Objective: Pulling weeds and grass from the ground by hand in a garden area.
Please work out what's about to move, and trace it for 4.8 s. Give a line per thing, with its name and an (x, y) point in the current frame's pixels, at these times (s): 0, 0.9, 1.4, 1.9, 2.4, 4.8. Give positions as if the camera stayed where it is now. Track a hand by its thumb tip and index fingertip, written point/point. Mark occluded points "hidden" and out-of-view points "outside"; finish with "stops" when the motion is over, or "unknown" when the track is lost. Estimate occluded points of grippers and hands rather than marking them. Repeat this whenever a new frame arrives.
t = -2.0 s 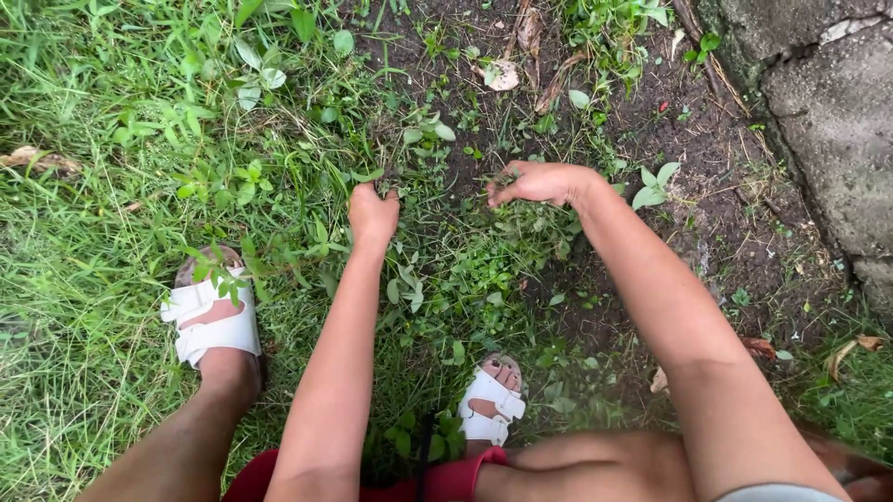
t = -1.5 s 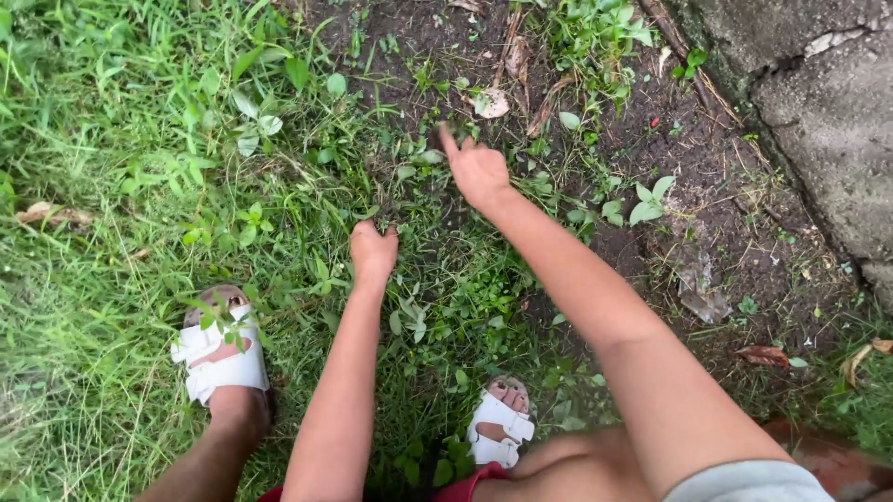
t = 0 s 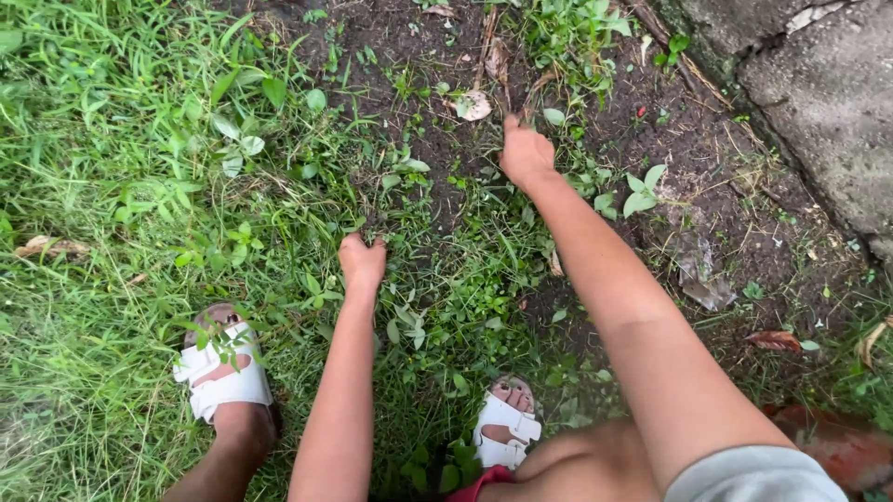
bunch of pale broad-leaved weeds: (558, 179) (467, 230) (638, 69) (648, 74) stops
left hand: (387, 247)/(374, 247) (469, 169)/(470, 151) (484, 213)/(473, 193) (478, 251)/(453, 219) (488, 275)/(476, 239) (477, 205)/(480, 179)
right hand: (499, 160)/(512, 130) (451, 242)/(457, 176) (621, 103)/(614, 67) (498, 261)/(471, 203) (515, 252)/(512, 244) unknown

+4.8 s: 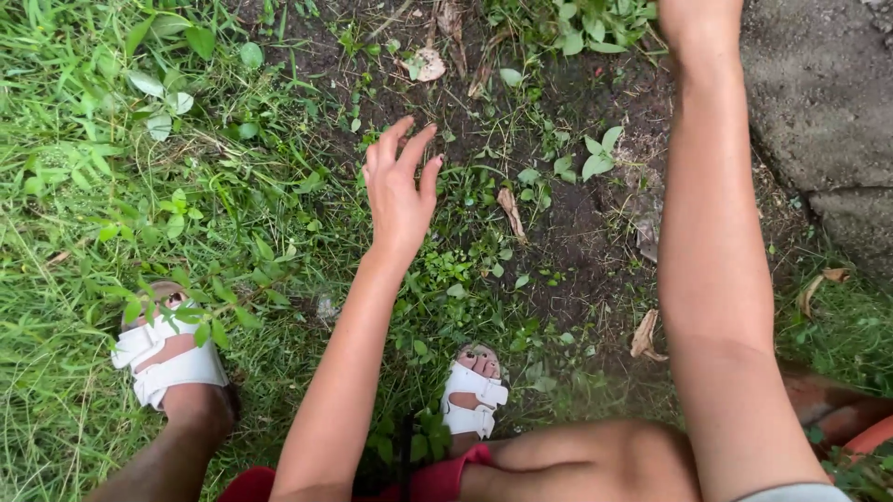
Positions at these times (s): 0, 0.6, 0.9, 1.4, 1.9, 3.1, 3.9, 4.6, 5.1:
handful of thin weeds with muddy roots: hidden (470, 190) (454, 186) (464, 179) (439, 186) (450, 190) (552, 126) (572, 132) (504, 169)
left hand: (432, 159)/(434, 130) (469, 231)/(466, 208) (459, 243)/(459, 241) (459, 240)/(457, 241) (465, 249)/(467, 245) (459, 254)/(460, 256) (466, 252)/(466, 252) (467, 241)/(469, 242) (462, 240)/(468, 236)

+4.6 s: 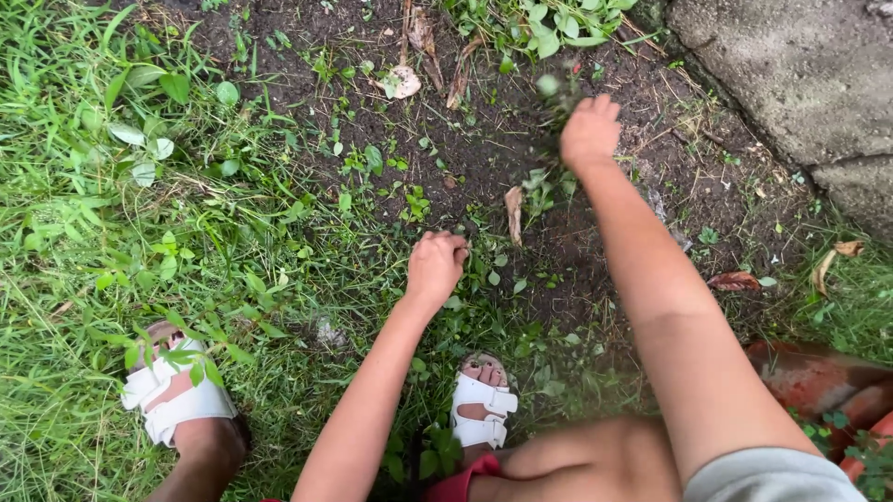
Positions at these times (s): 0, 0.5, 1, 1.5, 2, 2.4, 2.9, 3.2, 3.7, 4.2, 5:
handful of thin weeds with muddy roots: (558, 132) (489, 179) (485, 220) (513, 168) (519, 113) (484, 153) (527, 134) (477, 223) (490, 227) (455, 170) (488, 133)
left hand: (461, 253)/(464, 253) (456, 253)/(462, 248) (463, 251)/(468, 242) (458, 252)/(460, 242) (433, 247)/(426, 229) (429, 254)/(417, 240) (419, 257)/(411, 248) (413, 258)/(407, 253) (410, 257)/(404, 253) (395, 255)/(389, 248) (398, 249)/(387, 244)
right hand: (581, 123)/(585, 112) (497, 188)/(487, 175) (481, 215)/(485, 218) (517, 159)/(514, 158) (532, 129)/(511, 99) (502, 185)/(502, 168) (521, 156)/(527, 142) (484, 238)/(495, 230) (513, 229)/(509, 229) (488, 193)/(467, 173) (490, 144)/(485, 133)

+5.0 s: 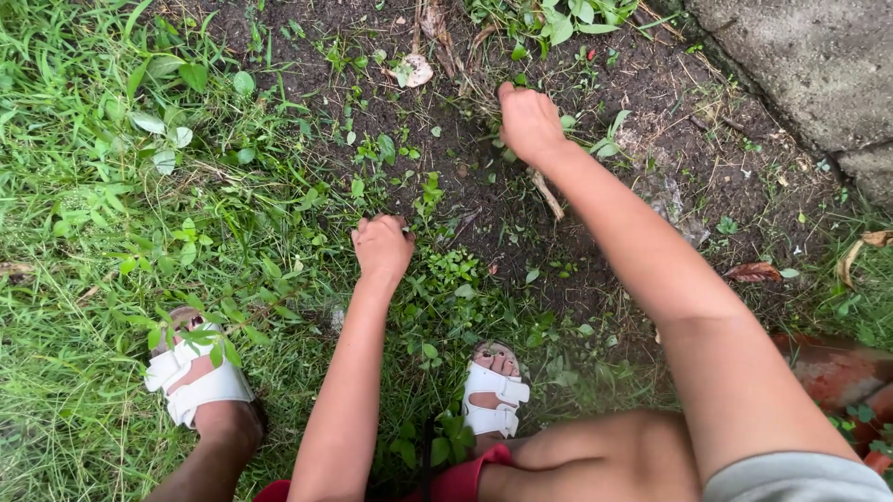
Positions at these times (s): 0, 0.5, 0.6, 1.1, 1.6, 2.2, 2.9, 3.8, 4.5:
handful of thin weeds with muddy roots: (502, 119) (425, 234) (429, 233) (508, 131) (460, 204) (481, 139) (401, 200) (439, 193) (422, 171)
left hand: (412, 238)/(401, 233) (386, 233)/(380, 226) (383, 231)/(380, 226) (401, 230)/(377, 212) (418, 251)/(397, 235) (405, 265)/(399, 256) (413, 264)/(410, 262) (420, 265)/(415, 253) (339, 201)/(297, 162)
right hand: (505, 130)/(500, 119) (441, 250)/(427, 231) (444, 248)/(431, 237) (512, 141)/(500, 133) (443, 207)/(421, 188) (505, 142)/(501, 137) (376, 212)/(352, 195) (401, 207)/(402, 205) (393, 187)/(372, 174)

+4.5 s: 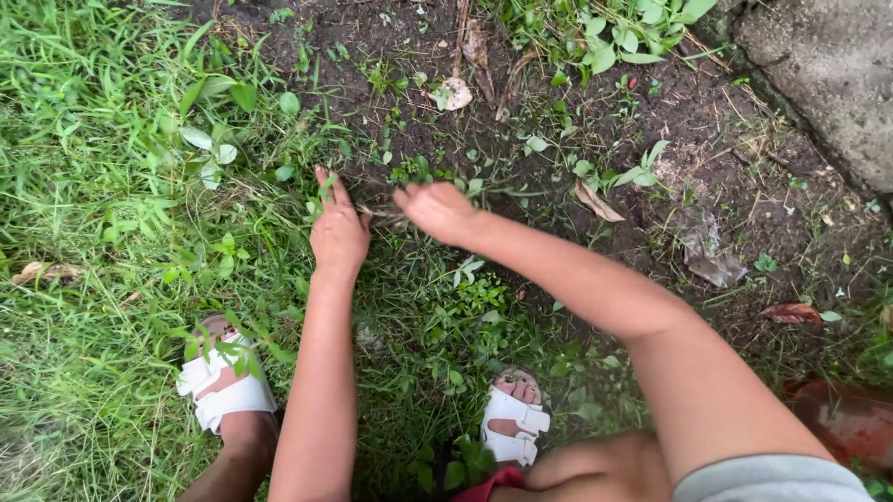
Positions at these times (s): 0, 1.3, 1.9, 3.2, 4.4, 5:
handful of thin weeds with muddy roots: (453, 192) (414, 168) (413, 161) (430, 127) (534, 7) (561, 5)
left hand: (371, 218)/(333, 179) (353, 230)/(356, 238) (358, 233)/(359, 240) (362, 235)/(361, 236) (347, 231)/(355, 234) (336, 211)/(307, 171)
right hand: (424, 207)/(404, 193) (366, 174)/(347, 158) (373, 156)/(372, 151) (451, 129)/(438, 120) (585, 32)/outside (361, 217)/(355, 210)

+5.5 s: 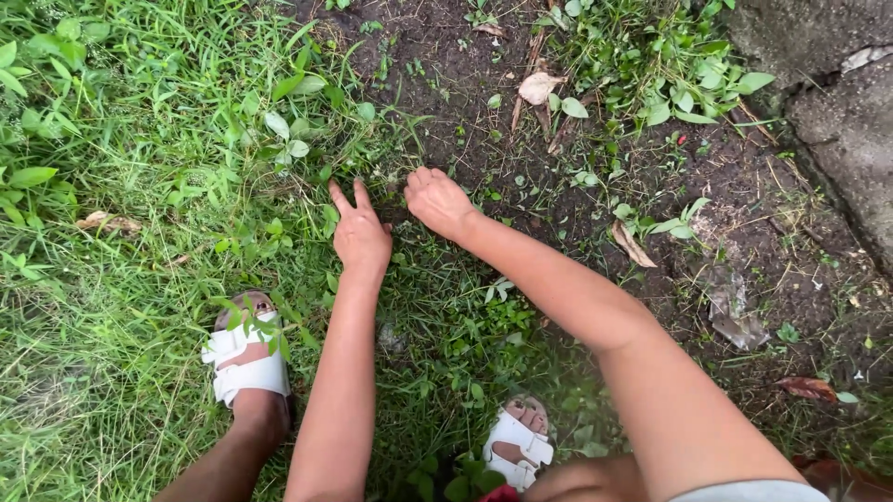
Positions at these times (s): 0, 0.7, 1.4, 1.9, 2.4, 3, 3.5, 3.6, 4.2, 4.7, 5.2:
bunch of bright green leafy weeds and grass: (324, 109) (324, 109) (324, 109) (324, 109) (328, 106) (361, 123) (403, 114) (395, 127) (395, 168) (659, 25) (661, 37)
left hand: (388, 232)/(356, 186) (396, 231)/(374, 185) (397, 233)/(376, 198) (404, 231)/(378, 205) (408, 242)/(371, 206) (408, 240)/(371, 207) (407, 222)/(387, 204) (384, 201)/(369, 176) (444, 230)/(408, 185) (480, 220)/(472, 188) (380, 228)/(370, 215)
right hand: (419, 198)/(421, 199) (453, 170)/(456, 166) (402, 154)/(400, 153) (441, 162)/(456, 161) (353, 103)/(373, 102) (415, 125)/(416, 143) (437, 135)/(442, 115) (421, 143)/(419, 115) (410, 212)/(407, 198) (670, 40)/(698, 38) (411, 220)/(395, 221)

